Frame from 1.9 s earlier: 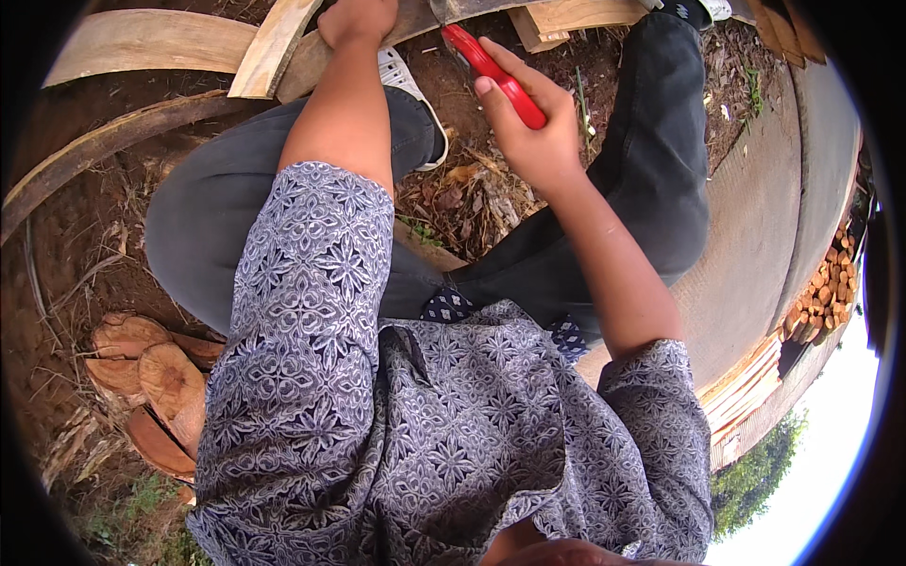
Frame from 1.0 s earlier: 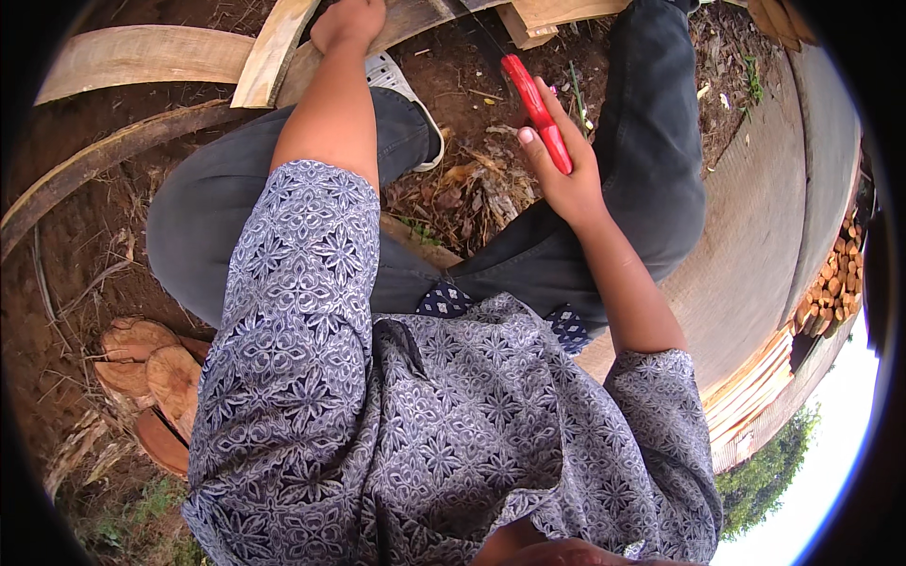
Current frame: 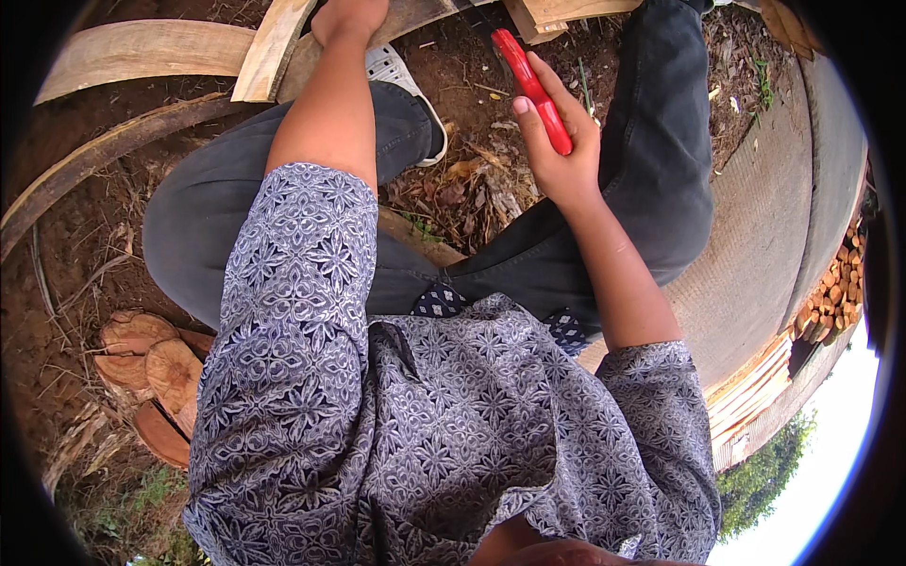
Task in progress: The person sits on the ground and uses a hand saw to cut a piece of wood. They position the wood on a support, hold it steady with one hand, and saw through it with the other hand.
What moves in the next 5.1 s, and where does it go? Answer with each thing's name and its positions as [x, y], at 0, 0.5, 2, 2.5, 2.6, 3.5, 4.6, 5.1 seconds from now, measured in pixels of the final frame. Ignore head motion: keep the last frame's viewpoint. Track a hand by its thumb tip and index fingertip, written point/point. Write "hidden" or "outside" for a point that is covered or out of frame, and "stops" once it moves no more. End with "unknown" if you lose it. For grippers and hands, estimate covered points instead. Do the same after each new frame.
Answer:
red-handled hand saw: [500, 38] [529, 78] [498, 37] [493, 17] [489, 19] [703, 210] [685, 236] [745, 298]
long dark weathered plank: [307, 54] [401, 15] [406, 5] [404, 5] [406, 2] outside [655, 89] [711, 190]
left hand: outside/[359, 4] outside/[362, 4] outside/[359, 2] outside outside outside [634, 98]/[609, 118] [698, 220]/[655, 203]
right hand: [515, 104]/[531, 59] [548, 147]/[562, 98] [509, 114]/[526, 65] [505, 80]/[522, 34] [503, 87]/[520, 40] [670, 332]/[712, 248] [723, 208]/[723, 207] [731, 199]/[730, 192]

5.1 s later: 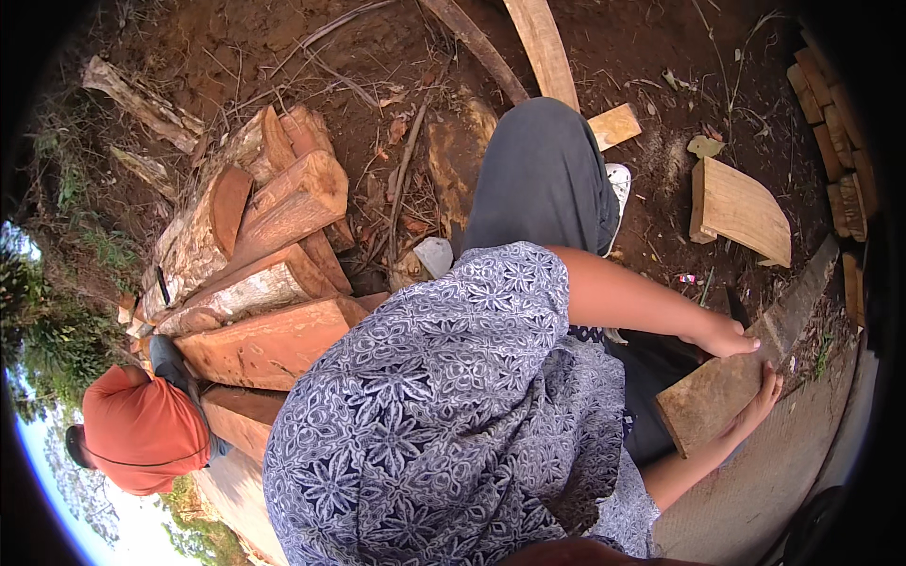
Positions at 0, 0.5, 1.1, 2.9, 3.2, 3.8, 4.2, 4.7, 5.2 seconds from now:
red-handled hand saw: [774, 401] [794, 458] [758, 517] [751, 206] [738, 203] [724, 208] [722, 205] [718, 196] [718, 231]
long dark weathered plank: [764, 347] [784, 420] [768, 456] [592, 122] [580, 118] [579, 124] stops
left hand: [755, 340]/[728, 345] [791, 295]/[764, 313] [838, 302]/[829, 276] [678, 164]/[664, 170] [675, 130]/[661, 123] [668, 141]/[648, 143] stops
right hand: [773, 366]/[773, 367] [774, 468]/[787, 474] [736, 520]/[749, 536] [747, 240]/[759, 218] [728, 238]/[738, 217] [721, 245]/[726, 234] [718, 243]/[726, 232] [714, 231]/[720, 221] [711, 267]/[722, 251]

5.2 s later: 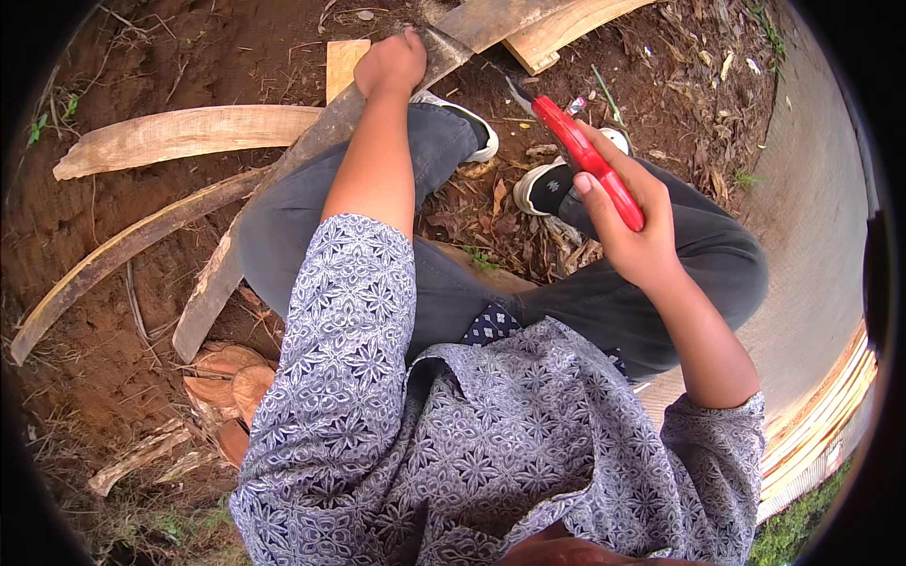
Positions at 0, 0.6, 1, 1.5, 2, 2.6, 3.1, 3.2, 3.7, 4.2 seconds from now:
red-handled hand saw: [538, 106] [546, 112] [470, 42] [435, 16] [510, 87] [560, 127] [447, 27] [447, 36] [550, 134] [467, 43]
right hand: [568, 169]/[569, 118] [574, 169]/[576, 122] [508, 91]/[509, 61] [464, 54]/[467, 26] [537, 142]/[540, 103] [585, 193]/[590, 144] [470, 67]/[475, 38] [471, 87]/[478, 50] [581, 204]/[588, 151] [493, 82]/[498, 50]

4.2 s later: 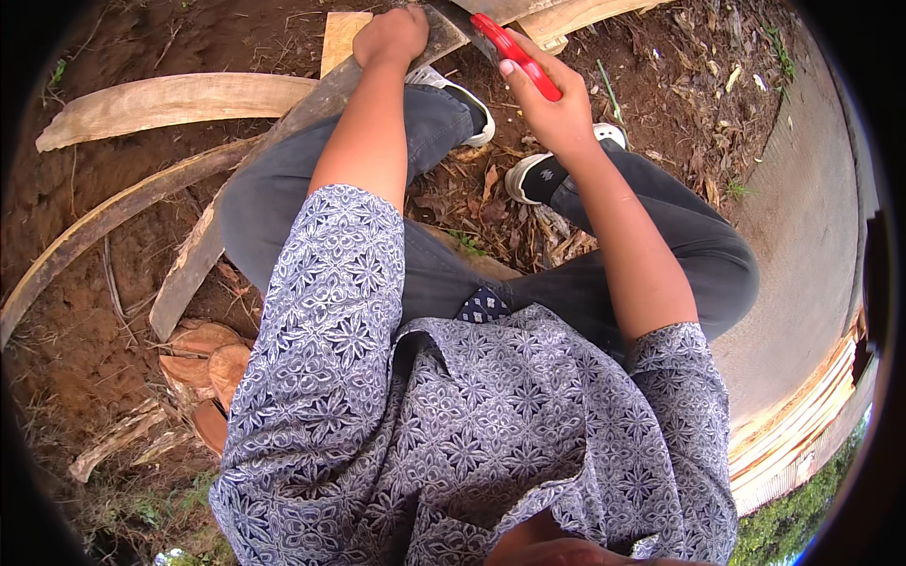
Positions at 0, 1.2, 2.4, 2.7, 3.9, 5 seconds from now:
red-handled hand saw: [480, 25] [545, 95] [481, 41] [510, 72] [523, 78] [567, 103]
left hand: [415, 8]/[404, 24] outside/[404, 19] [401, 8]/[382, 35] [401, 5]/[381, 34] [403, 9]/[387, 35] [406, 10]/[390, 35]
right hand: [503, 67]/[510, 36] [569, 158]/[574, 117] [503, 90]/[508, 57] [531, 133]/[537, 92] [550, 141]/[559, 97] [597, 167]/[606, 113]

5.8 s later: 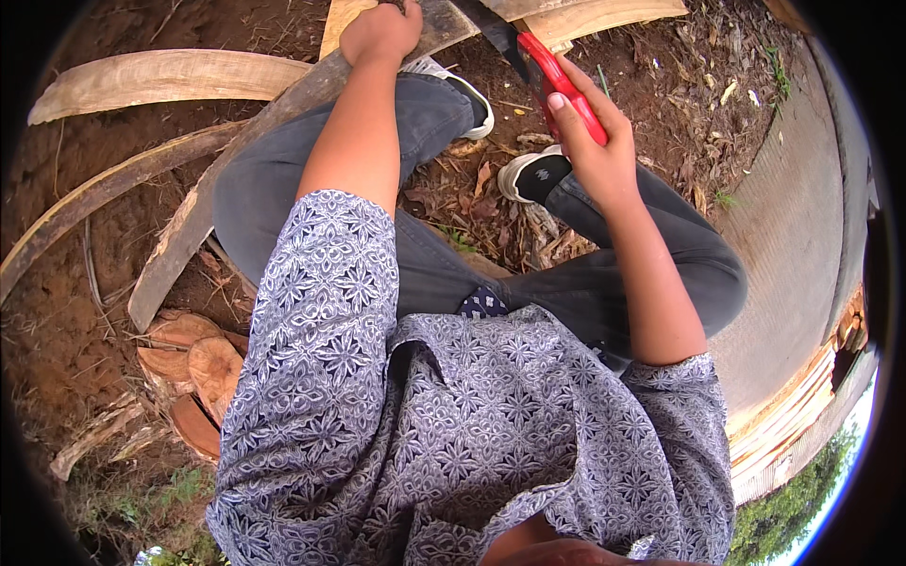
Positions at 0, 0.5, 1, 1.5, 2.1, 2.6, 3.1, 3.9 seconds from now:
red-handled hand saw: [524, 44] [517, 10] [517, 42] [553, 61] [519, 36] [555, 48] [502, 20] [521, 3]
right hand: [549, 102]/[558, 65] [519, 16]/[524, 4] [542, 96]/[550, 58] [578, 101]/[585, 59] [544, 88]/[551, 53] [584, 84]/[587, 48] [526, 65]/[533, 33] outside

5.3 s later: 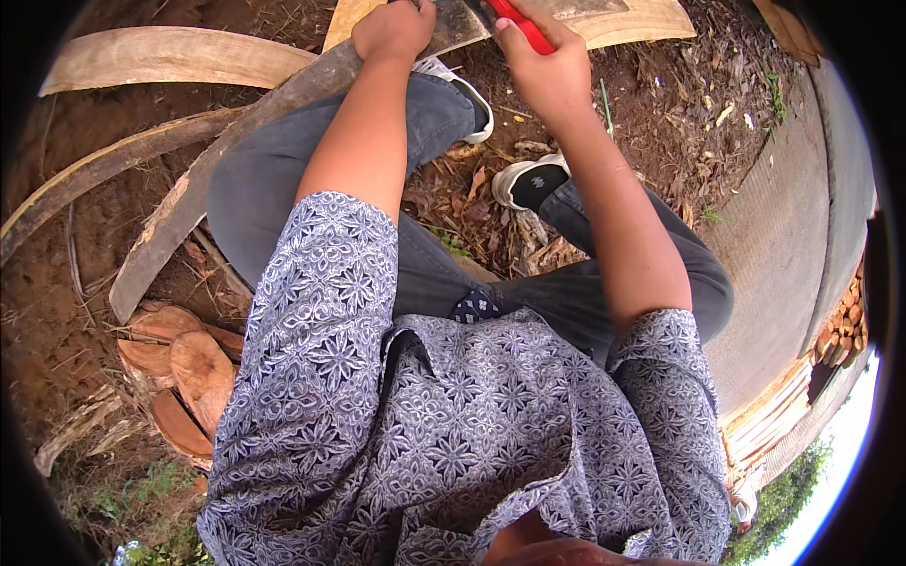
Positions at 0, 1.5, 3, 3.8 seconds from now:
red-handled hand saw: [503, 10] [495, 7] [498, 12] [603, 88]
right hand: [509, 28]/[516, 9] [507, 36]/[511, 14] [518, 50]/[525, 21] [647, 153]/[645, 112]

